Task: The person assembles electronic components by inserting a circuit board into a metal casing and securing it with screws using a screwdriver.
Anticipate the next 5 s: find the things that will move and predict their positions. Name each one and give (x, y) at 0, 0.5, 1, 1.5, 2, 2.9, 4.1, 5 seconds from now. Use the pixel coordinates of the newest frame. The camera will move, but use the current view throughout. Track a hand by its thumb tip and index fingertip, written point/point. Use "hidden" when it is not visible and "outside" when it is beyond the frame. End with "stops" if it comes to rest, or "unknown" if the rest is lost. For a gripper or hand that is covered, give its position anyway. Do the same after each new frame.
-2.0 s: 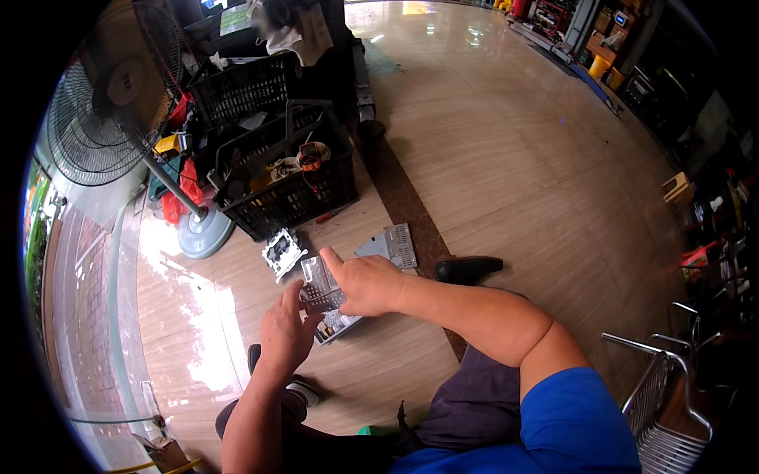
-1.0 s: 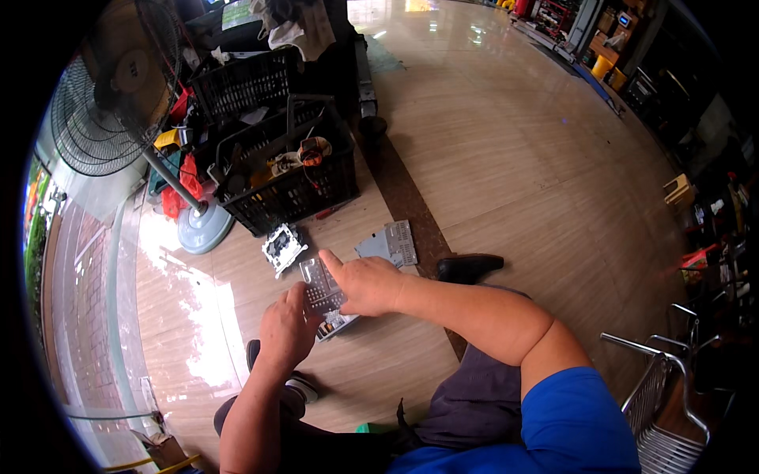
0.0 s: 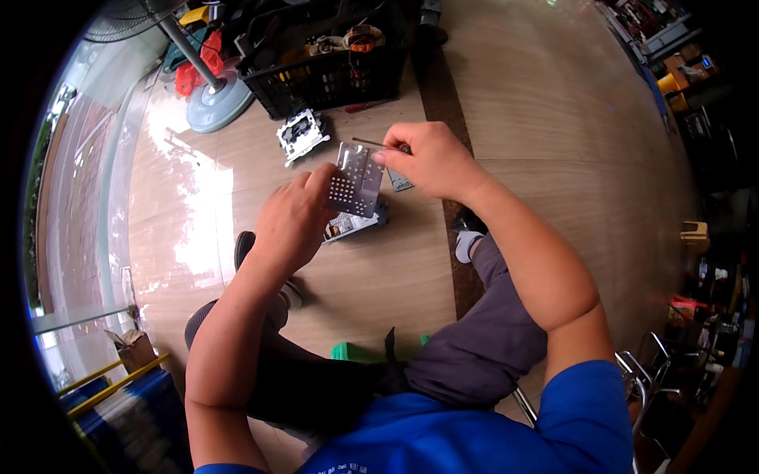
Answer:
small perforated metal plate: (355, 181) (368, 171) (415, 155) (447, 186) (447, 172) (436, 172) stops
green-handled screwdriver: (391, 147) (401, 137) (428, 136) (470, 175) hidden hidden (408, 239) (403, 205)
metal casing with green circuit board: (355, 218) (355, 218) (355, 218) (355, 218) (355, 218) (351, 245) (377, 238) (371, 235)
left hand: (331, 212)/(330, 173) (336, 206)/(335, 155) (326, 228)/(325, 187) (316, 232)/(311, 199) (308, 246)/(306, 206) (299, 227)/(303, 204) (313, 224)/(316, 196) (304, 218)/(306, 199)
right hand: (380, 157)/(392, 156) (388, 151)/(401, 155) (430, 144)/(438, 146) (464, 182)/(465, 187) (456, 177)/(455, 181) (352, 219)/(346, 207) (413, 231)/(413, 231) (409, 211)/(411, 205)

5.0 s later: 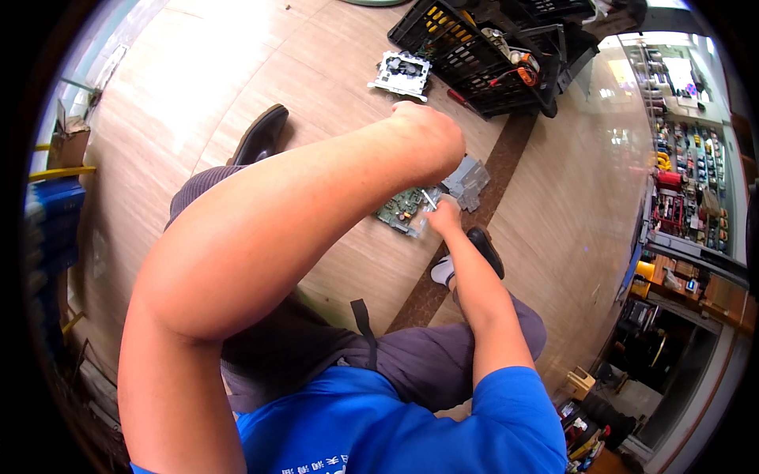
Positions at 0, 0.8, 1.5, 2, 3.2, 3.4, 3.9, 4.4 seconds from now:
green-handled screwdriver: (432, 203) (460, 191) (482, 172) hidden (443, 205) (440, 206) (434, 201) (432, 199)
left hand: (425, 169)/(432, 153) (432, 184)/(434, 183) (427, 166)/(427, 159) (391, 178)/(399, 152) (450, 196)/(444, 179) (457, 195)/(450, 180) (444, 176)/(440, 171) (443, 174)/(443, 170)
right hand: (433, 211)/(437, 207) (467, 207)/(466, 187) (484, 181)/(481, 167) (481, 194)/(475, 181) (447, 208)/(446, 201) (441, 205)/(441, 202) (437, 203)/(438, 197) (434, 202)/(435, 196)

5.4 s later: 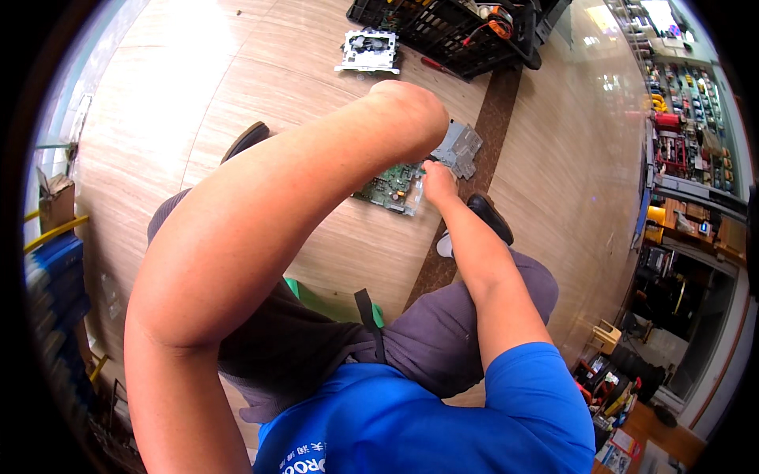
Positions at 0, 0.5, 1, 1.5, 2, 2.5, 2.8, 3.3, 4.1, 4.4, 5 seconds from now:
left hand: (421, 151)/(410, 136) (417, 150)/(405, 135) (414, 152)/(401, 137) (413, 152)/(401, 137) (408, 151)/(406, 141) (397, 142)/(384, 123) (397, 138)/(387, 116) (402, 137)/(397, 113) (401, 143)/(392, 128) stops
right hand: (428, 174)/(425, 169) (419, 172)/(417, 168) (417, 168)/(426, 167) (425, 168)/(425, 168) (412, 169)/(416, 169) (406, 169)/(402, 167) (410, 162)/(406, 162) (413, 163)/(410, 163) (415, 162)/(418, 163) stops

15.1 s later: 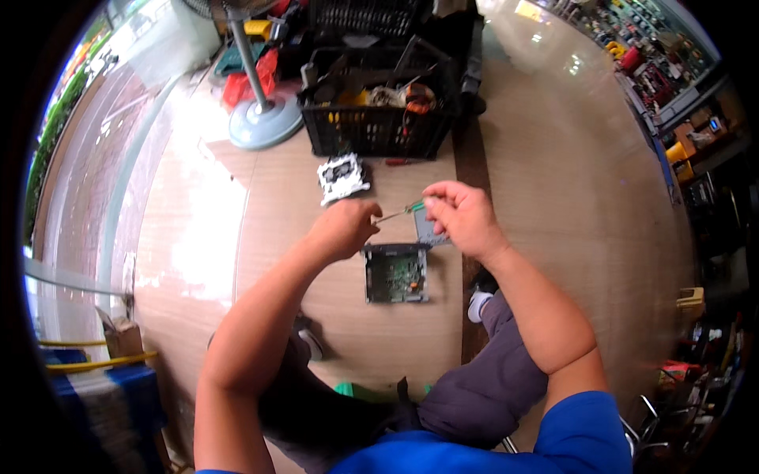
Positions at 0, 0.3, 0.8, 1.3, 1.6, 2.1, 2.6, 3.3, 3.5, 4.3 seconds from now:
green-handled screwdriver: (409, 209) (405, 203) (403, 216) (417, 210) (422, 209) (430, 207) hidden hidden hidden (431, 278)
left hand: (374, 229)/(374, 217) (371, 220)/(366, 218) (366, 205)/(360, 211) (393, 198)/(395, 214) (396, 195)/(400, 212) (407, 198)/(409, 219) (378, 257)/(368, 251) (354, 271)/(339, 268) (352, 274)/(338, 270) (362, 279)/(346, 270)
right hand: (427, 202)/(423, 198) (424, 195)/(420, 194) (416, 192)/(407, 200) (407, 212)/(402, 208) (407, 210)/(409, 206) (421, 206)/(422, 203) (445, 224)/(447, 226) (439, 226)/(440, 226) (443, 216)/(445, 212) (433, 281)/(433, 274)

